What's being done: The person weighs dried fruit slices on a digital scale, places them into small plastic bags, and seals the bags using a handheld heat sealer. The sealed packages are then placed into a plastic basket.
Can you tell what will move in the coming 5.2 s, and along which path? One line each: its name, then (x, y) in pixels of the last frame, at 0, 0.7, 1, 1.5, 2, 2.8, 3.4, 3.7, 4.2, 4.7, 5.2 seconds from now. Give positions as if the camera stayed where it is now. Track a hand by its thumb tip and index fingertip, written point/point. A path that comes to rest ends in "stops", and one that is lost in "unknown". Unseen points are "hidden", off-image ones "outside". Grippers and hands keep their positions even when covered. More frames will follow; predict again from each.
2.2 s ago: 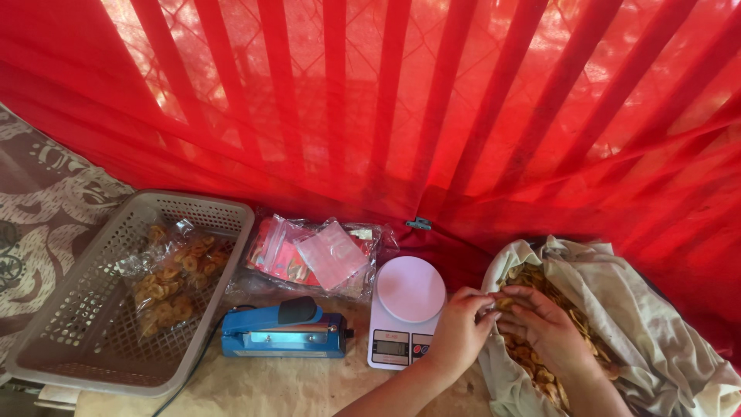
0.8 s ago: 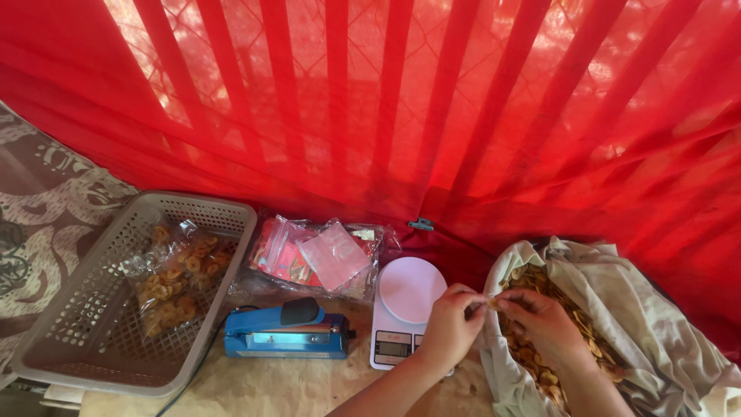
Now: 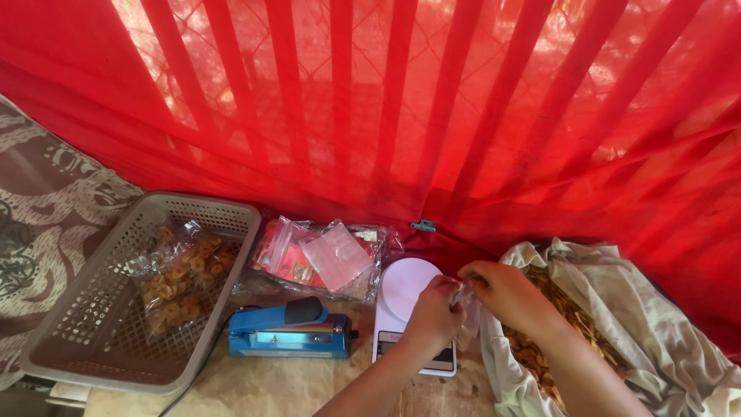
small clear plastic bag: (467, 306) (451, 303) (451, 305) (453, 308) (451, 307) (451, 303) (453, 304) (461, 310) (449, 300) stops
dried fruit slice: hidden hidden (526, 293) (518, 289) (505, 290) hidden hidden hidden hidden hidden hidden
dried fruit slice: hidden hidden hidden hidden hidden hidden (510, 308) (465, 297) hidden hidden hidden
left hand: (459, 304)/(463, 283) (446, 297)/(449, 276) (445, 301)/(449, 279) (447, 304)/(451, 283) (446, 303)/(451, 281) (445, 301)/(450, 278) (447, 303)/(452, 282) (455, 308)/(461, 291) (441, 297)/(447, 277) (443, 297)/(446, 278) (445, 301)/(448, 284)
right hand: (472, 282)/(463, 273) (529, 302)/(524, 291) (536, 289)/(528, 284) (536, 290)/(525, 285) (517, 297)/(509, 281) (509, 275)/(503, 265) (512, 308)/(515, 305) (472, 295)/(476, 291) (519, 306)/(517, 301) (526, 329)/(524, 317) (531, 312)/(536, 310)

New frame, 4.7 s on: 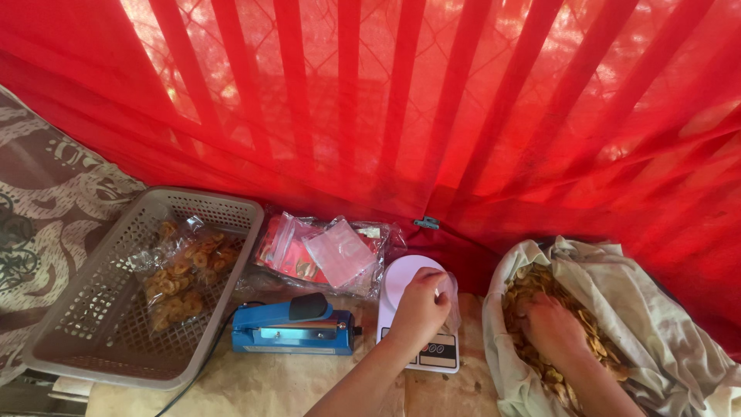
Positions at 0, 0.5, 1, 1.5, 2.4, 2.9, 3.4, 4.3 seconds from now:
small clear plastic bag: (449, 298) (451, 300) (464, 310) (460, 301) (450, 296) (459, 303) (466, 311) (455, 300)
dried fruit slice: hidden (530, 314) (466, 305) hidden hidden hidden hidden hidden
dried fruit slice: hidden hidden hidden hidden hidden (523, 307) (488, 303) hidden
left hand: (445, 295)/(448, 276) (446, 299)/(450, 282) (459, 309)/(467, 294) (453, 303)/(459, 284) (445, 297)/(449, 277) (453, 306)/(459, 292) (459, 313)/(464, 291) (450, 300)/(452, 278)
right hand: (526, 327)/(524, 315) (531, 310)/(537, 307) (468, 293)/(469, 284) (530, 335)/(529, 322) (516, 322)/(517, 318) (522, 308)/(527, 305) (491, 305)/(497, 305) (500, 287)/(499, 280)

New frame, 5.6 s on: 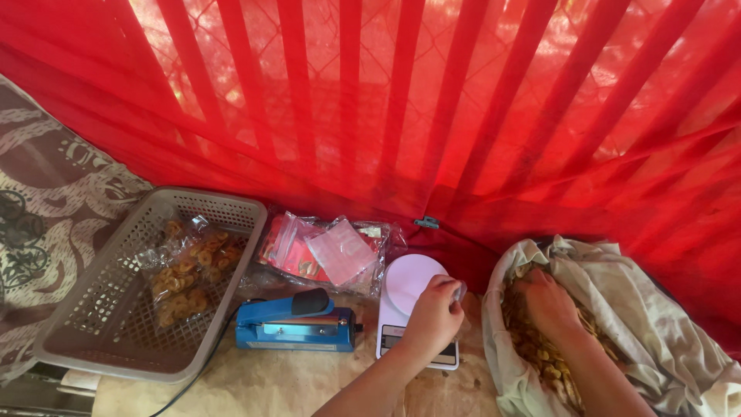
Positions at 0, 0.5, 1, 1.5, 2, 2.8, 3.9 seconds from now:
small clear plastic bag: (457, 298) (467, 312) (467, 303) (443, 278) (439, 272) (436, 267) (451, 283)
left hand: (456, 305)/(460, 288) (464, 308)/(468, 297) (472, 312)/(467, 283) (448, 288)/(441, 258) (443, 283)/(437, 254) (438, 280)/(433, 254) (453, 297)/(452, 269)
right hand: (533, 301)/(516, 287) (483, 292)/(478, 282) (481, 292)/(478, 284) (513, 314)/(519, 313) (515, 318)/(519, 316) (490, 285)/(496, 284) (519, 300)/(523, 298)

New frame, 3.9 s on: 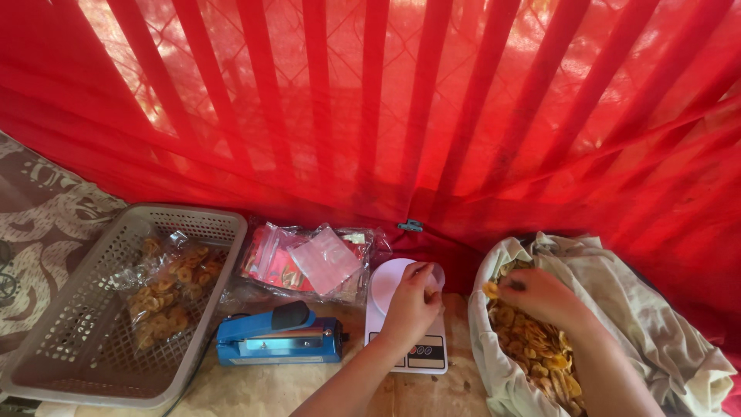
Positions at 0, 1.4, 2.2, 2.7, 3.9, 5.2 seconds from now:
small clear plastic bag: (433, 280) (427, 277) (433, 279) (432, 282) (434, 283) (435, 306)
dried fruit slice: hidden hidden hidden hidden (514, 295) (446, 282)
right hand: (501, 293)/(505, 291) (538, 326)/(536, 319) (498, 287)/(496, 280) (505, 299)/(509, 295) (520, 294)/(514, 287) (457, 280)/(450, 278)

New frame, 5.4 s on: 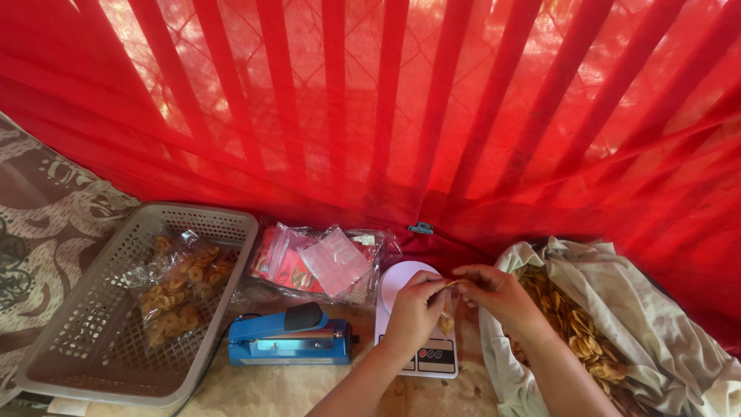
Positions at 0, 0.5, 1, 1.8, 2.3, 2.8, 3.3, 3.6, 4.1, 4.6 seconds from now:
small clear plastic bag: (447, 309) (436, 295) (437, 296) (435, 290) (437, 290) (440, 289) stops
dried fruit slice: (453, 283) (437, 271) hidden hidden hidden hidden hidden hidden hidden hidden
dried fruit slice: hidden hidden hidden hidden hidden hidden (533, 321) (472, 283) (448, 288) hidden
left hand: (446, 292)/(449, 281) (430, 287)/(433, 265) (430, 286)/(433, 263) (433, 286)/(435, 261) (439, 292)/(441, 266) stops
right hand: (463, 285)/(456, 274) (447, 275)/(446, 264) (432, 271)/(431, 255) (531, 342)/(520, 327) (456, 276)/(456, 274) (504, 288)/(500, 280) (545, 323)/(539, 316) (480, 284)/(484, 285) (460, 273)/(458, 268) (563, 348)/(562, 344)

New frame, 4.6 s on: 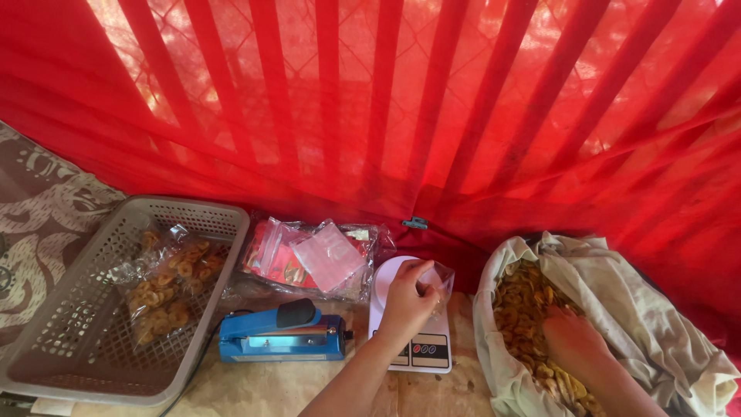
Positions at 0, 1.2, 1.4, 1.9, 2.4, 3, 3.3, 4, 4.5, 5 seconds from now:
small clear plastic bag: (438, 286) (449, 293) (433, 284) (437, 285) (436, 290) (408, 274) (403, 279) (407, 283) (409, 280) (417, 287)
left hand: (433, 290)/(433, 261) (443, 296)/(443, 271) (431, 289)/(431, 262) (431, 290)/(433, 262) (429, 289)/(432, 264) (396, 268)/(398, 258) (403, 302)/(409, 292) (398, 308)/(409, 297) (409, 295)/(411, 280) (414, 282)/(420, 267)
right hand: (555, 341)/(555, 337) (463, 275)/(461, 262) (510, 295)/(507, 291) (539, 331)/(541, 328) (450, 279)/(444, 268) (426, 264)/(424, 261) (435, 292)/(422, 284) (541, 329)/(531, 316) (543, 344)/(532, 336) (498, 296)/(492, 276)

